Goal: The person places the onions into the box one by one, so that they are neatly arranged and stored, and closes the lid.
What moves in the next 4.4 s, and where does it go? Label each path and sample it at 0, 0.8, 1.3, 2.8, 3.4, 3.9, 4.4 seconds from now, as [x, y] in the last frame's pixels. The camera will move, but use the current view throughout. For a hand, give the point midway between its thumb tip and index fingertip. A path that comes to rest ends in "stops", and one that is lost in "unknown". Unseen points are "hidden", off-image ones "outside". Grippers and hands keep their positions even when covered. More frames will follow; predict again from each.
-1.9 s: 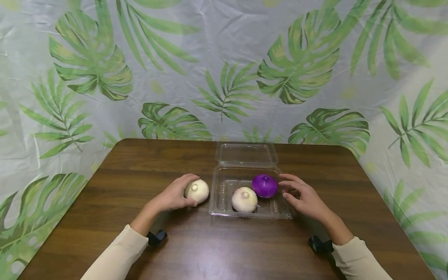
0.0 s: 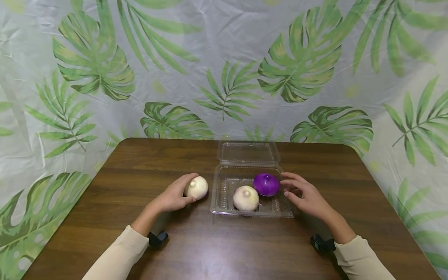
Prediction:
cream-white onion: [197, 187] [199, 182] [199, 174] [223, 170] [231, 177] [234, 179] [234, 180]
left hand: [200, 185] [202, 180] [203, 173] [227, 169] [234, 176] stops

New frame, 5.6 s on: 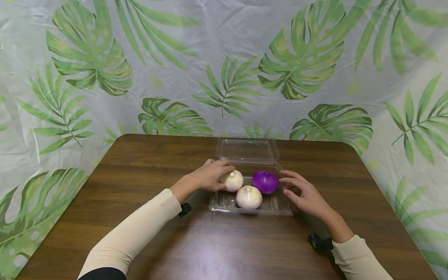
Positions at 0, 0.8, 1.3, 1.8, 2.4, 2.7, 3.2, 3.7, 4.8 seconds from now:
left hand: [235, 178] [228, 163] [219, 149] [216, 145] [217, 146] [220, 146] [222, 147] [221, 144] [220, 138]

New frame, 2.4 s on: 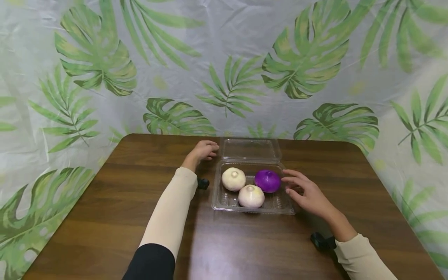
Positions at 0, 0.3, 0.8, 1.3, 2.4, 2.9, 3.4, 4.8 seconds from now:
clear plastic box with hinged lid: [252, 177] [252, 177] [252, 176] [251, 174] [251, 168] stops
left hand: [220, 146] [223, 146] [225, 146] [225, 144] [224, 138] stops
right hand: [284, 185] [284, 185] [284, 185] [283, 185] [282, 186] [282, 185] [285, 180] [289, 137]

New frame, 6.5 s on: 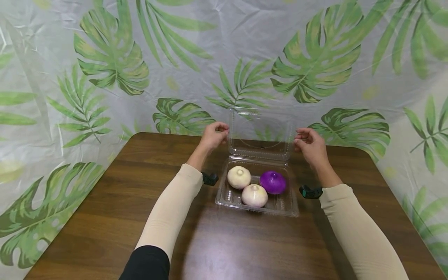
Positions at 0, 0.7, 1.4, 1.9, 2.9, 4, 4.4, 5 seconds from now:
left hand: [232, 130] [229, 115] [231, 115] [232, 120] [231, 123] [231, 127] [231, 130] [229, 135]
right hand: [297, 135] [296, 137] [301, 127] [301, 128] [300, 128] [301, 132] [302, 134] [302, 135]

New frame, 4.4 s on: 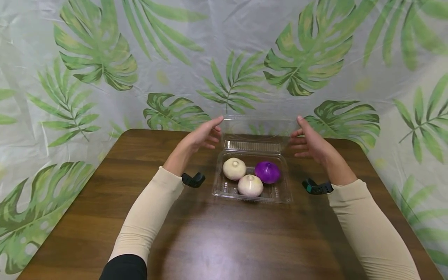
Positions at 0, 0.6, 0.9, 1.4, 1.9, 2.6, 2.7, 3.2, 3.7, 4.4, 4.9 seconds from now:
clear plastic box with hinged lid: [254, 161] [256, 161] [255, 162] [254, 164] [254, 167] [254, 170] stops
left hand: [225, 125] [223, 130] [223, 129] [222, 136] [223, 146] [222, 163] [221, 166] [221, 172] [221, 177] unknown
right hand: [296, 128] [296, 129] [296, 132] [297, 140] [298, 149] [296, 164] [295, 165] [293, 170] [291, 178] [289, 182] [291, 185]

